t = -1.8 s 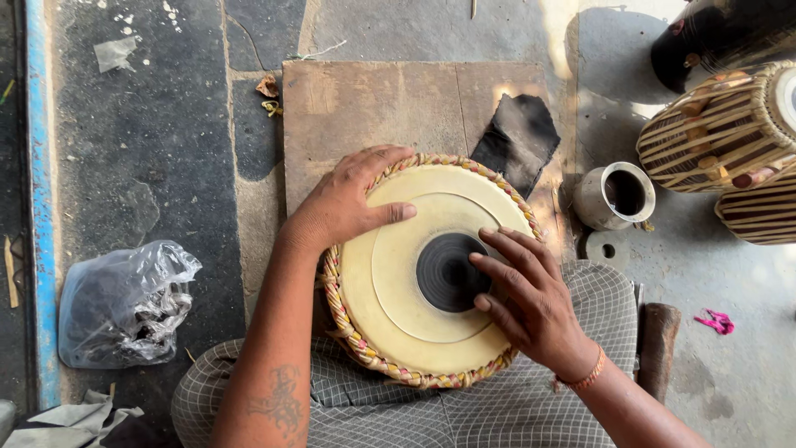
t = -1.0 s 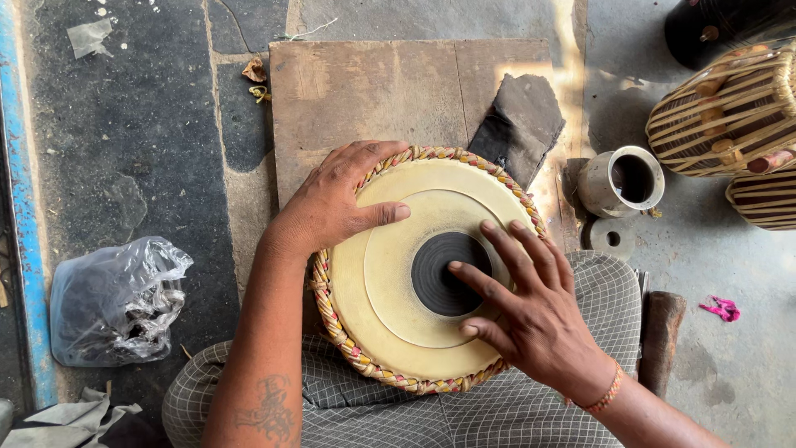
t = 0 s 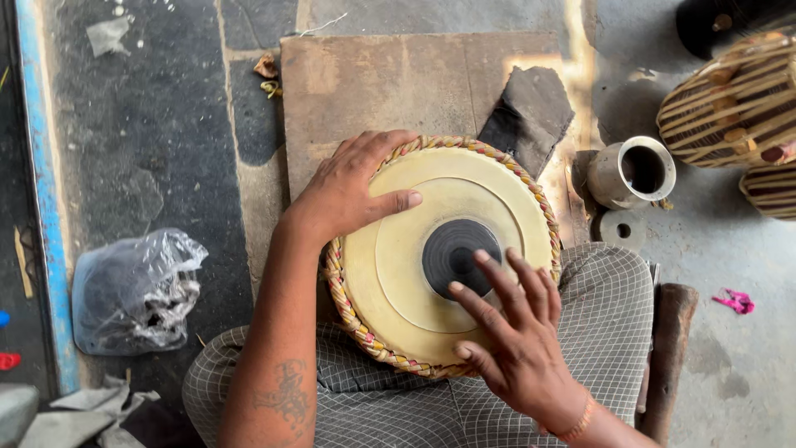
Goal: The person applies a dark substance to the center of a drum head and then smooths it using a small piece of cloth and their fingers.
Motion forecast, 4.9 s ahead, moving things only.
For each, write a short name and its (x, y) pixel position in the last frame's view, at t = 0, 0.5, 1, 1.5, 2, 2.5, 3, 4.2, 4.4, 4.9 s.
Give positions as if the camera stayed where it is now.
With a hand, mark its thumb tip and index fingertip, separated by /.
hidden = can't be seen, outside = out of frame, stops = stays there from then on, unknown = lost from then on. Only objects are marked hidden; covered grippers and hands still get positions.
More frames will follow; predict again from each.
left hand: (422, 202)/(408, 134) (430, 201)/(415, 131) (431, 204)/(419, 131) (427, 203)/(416, 130) (405, 195)/(375, 157) (427, 195)/(417, 130) (425, 197)/(418, 132) stops
right hand: (463, 334)/(464, 278) (482, 294)/(482, 237) (465, 295)/(459, 242) (462, 295)/(459, 237) (496, 276)/(505, 227) (454, 308)/(443, 249) (452, 294)/(450, 237) (444, 319)/(433, 261) (436, 314)/(426, 258) (444, 321)/(437, 261)

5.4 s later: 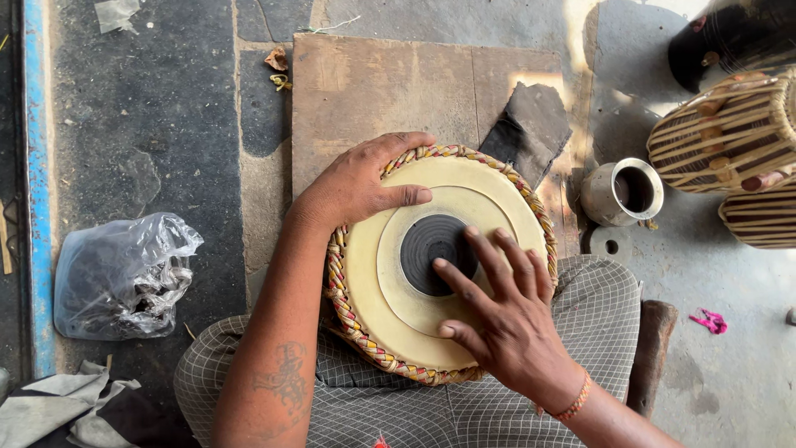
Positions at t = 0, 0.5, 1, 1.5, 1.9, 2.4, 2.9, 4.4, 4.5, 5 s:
tabla drum with cream head and colourful braided rim: (440, 264) (440, 261) (438, 263) (437, 265) (438, 265) (436, 267) (437, 270) (446, 262) (450, 263) (464, 257)
left hand: (432, 201)/(428, 137) (430, 199)/(427, 135) (425, 200)/(421, 137) (424, 204)/(419, 138) (425, 202)/(420, 138) (425, 204)/(419, 139) (422, 200)/(408, 146) (427, 198)/(426, 137) (427, 196)/(426, 136) (422, 179)/(416, 117)
right hand: (441, 325)/(441, 262) (437, 321)/(436, 260) (434, 309)/(434, 248) (435, 310)/(434, 250) (435, 305)/(437, 247) (438, 315)/(440, 253) (449, 332)/(453, 276) (444, 332)/(443, 266) (469, 295)/(479, 232) (521, 189)/(517, 173)

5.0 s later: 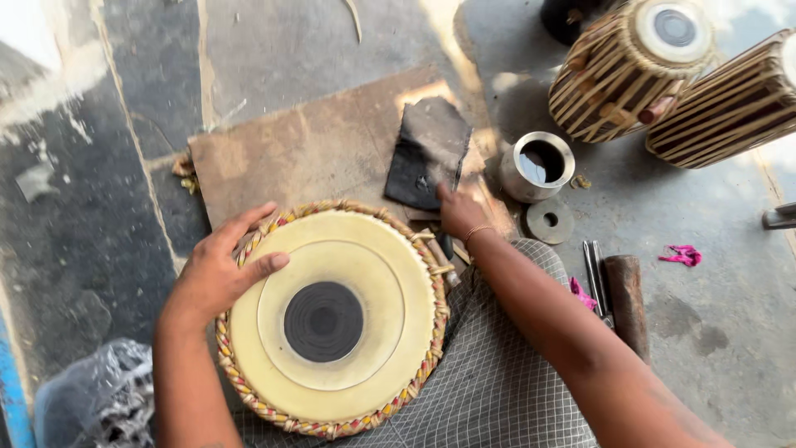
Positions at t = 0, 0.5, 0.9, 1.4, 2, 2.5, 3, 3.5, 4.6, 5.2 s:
tabla drum with cream head and colourful braided rim: (332, 319) (407, 298) stops
black cloth piece: (425, 153) (425, 153) (425, 153) (425, 153) (425, 153) (425, 153) (425, 153) (425, 153) (423, 185) (406, 199)
thin curved metal blade: (438, 172) (473, 125) (452, 143) (444, 145) (438, 138) (440, 141) (441, 146) (425, 132) (416, 150) (413, 183)
left hand: (286, 256)/(269, 202) (431, 196)/(416, 171) (442, 157)/(444, 138) (428, 152)/(445, 125) (421, 149)/(438, 123) (419, 150)/(433, 130) (437, 157)/(432, 152) (429, 146)/(415, 141) (426, 148)/(411, 142) (355, 159)/(343, 138)
right hand: (451, 203)/(442, 190) (486, 111)/(513, 70) (477, 137)/(470, 124) (481, 132)/(467, 129) (471, 138)/(464, 136) (469, 133)/(468, 125) (469, 129)/(470, 131) (440, 146)/(436, 151) (438, 175)/(436, 164) (440, 194)/(439, 178)

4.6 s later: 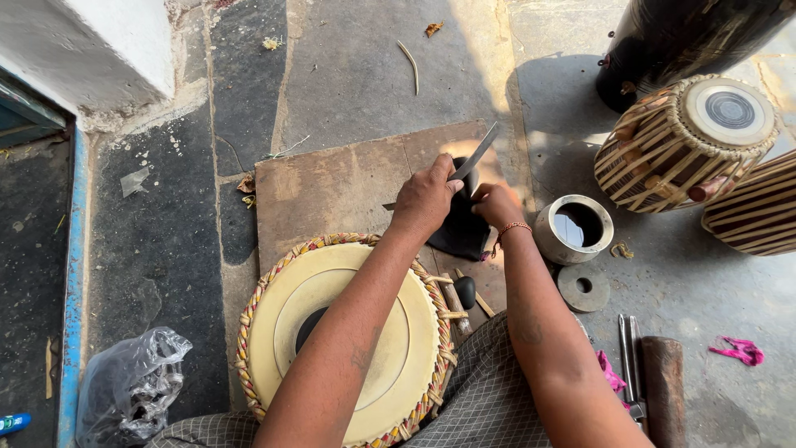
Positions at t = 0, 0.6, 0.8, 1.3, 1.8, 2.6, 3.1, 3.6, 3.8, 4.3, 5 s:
tabla drum with cream head and colourful braided rim: (345, 342) (345, 342) (345, 342) (394, 297) (382, 312) (373, 334) (377, 331) (379, 330) (378, 330) (371, 321) (376, 330)
black cloth piece: (460, 219) (439, 229) (448, 215) stops
thin curved metal blade: (450, 182) (447, 218) (441, 230) stops
left hand: (460, 181)/(447, 174) (384, 180)/(376, 160) (300, 237)/(290, 205) (365, 191)/(360, 195) (322, 216)/(318, 219) (327, 260)/(341, 229) (329, 260)/(344, 227) (333, 261)/(344, 227) (331, 260)/(343, 228) (312, 248)/(303, 240) (334, 273)/(347, 219)
right hand: (477, 212)/(477, 200) (474, 230)/(475, 214) (457, 217)/(464, 192) (395, 360)/(416, 280) (360, 422)/(381, 329) (343, 402)/(337, 334) (345, 396)/(336, 334) (336, 404)/(331, 339) (335, 400)/(332, 335) (386, 363)/(382, 305) (361, 393)/(358, 322)

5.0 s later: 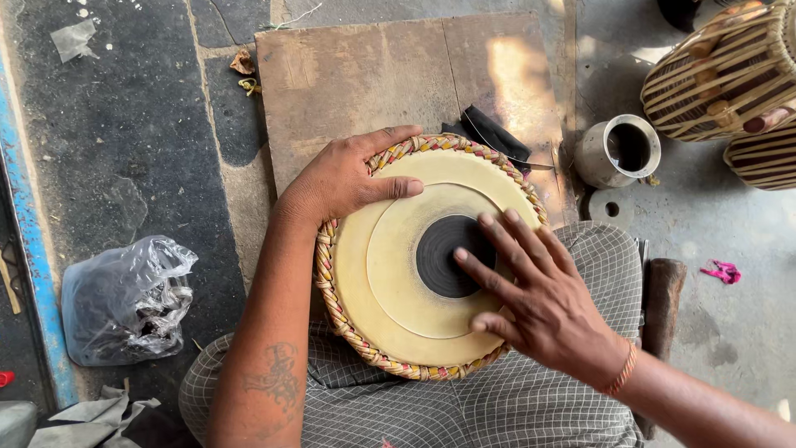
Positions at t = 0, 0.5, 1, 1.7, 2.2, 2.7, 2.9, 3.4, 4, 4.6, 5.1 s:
tabla drum with cream head and colourful braided rim: (433, 256) (436, 255) (433, 257) (427, 266) (427, 247) (429, 247) (434, 248) (428, 252) (435, 272) (450, 239) (450, 239)
left hand: (422, 195)/(420, 130) (424, 196)/(422, 129) (422, 197)/(416, 127) (409, 170)/(392, 115) (422, 188)/(422, 131) (424, 188)/(422, 130) (427, 188)/(424, 126) (423, 185)/(420, 129) (381, 148)/(393, 133) (337, 142)/(342, 122) (322, 292)/(308, 272)
right hand: (468, 325)/(454, 252) (467, 322)/(458, 255) (464, 325)/(460, 256) (465, 295)/(462, 226) (455, 295)/(438, 234) (452, 308)/(438, 244) (454, 293)/(442, 233) (436, 315)/(433, 245) (379, 217)/(361, 157) (429, 392)/(391, 380) (606, 142)/(598, 140)

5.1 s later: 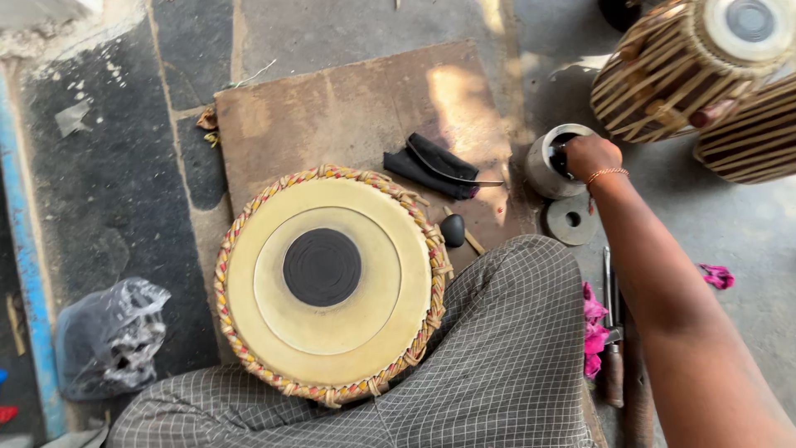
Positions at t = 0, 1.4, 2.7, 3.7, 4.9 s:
crumpled bright pink rag: (593, 330) (593, 330) (593, 330) (589, 352) hidden
left hand: (240, 340)/(233, 321) (334, 271)/(273, 208) (360, 215)/(336, 147) (395, 268)/(386, 188) (413, 242)/(385, 170)
right hand: (572, 156)/(566, 155) (588, 160)/(589, 156) (609, 276)/(607, 285) (558, 317)/(559, 300) (585, 334)/(582, 325)

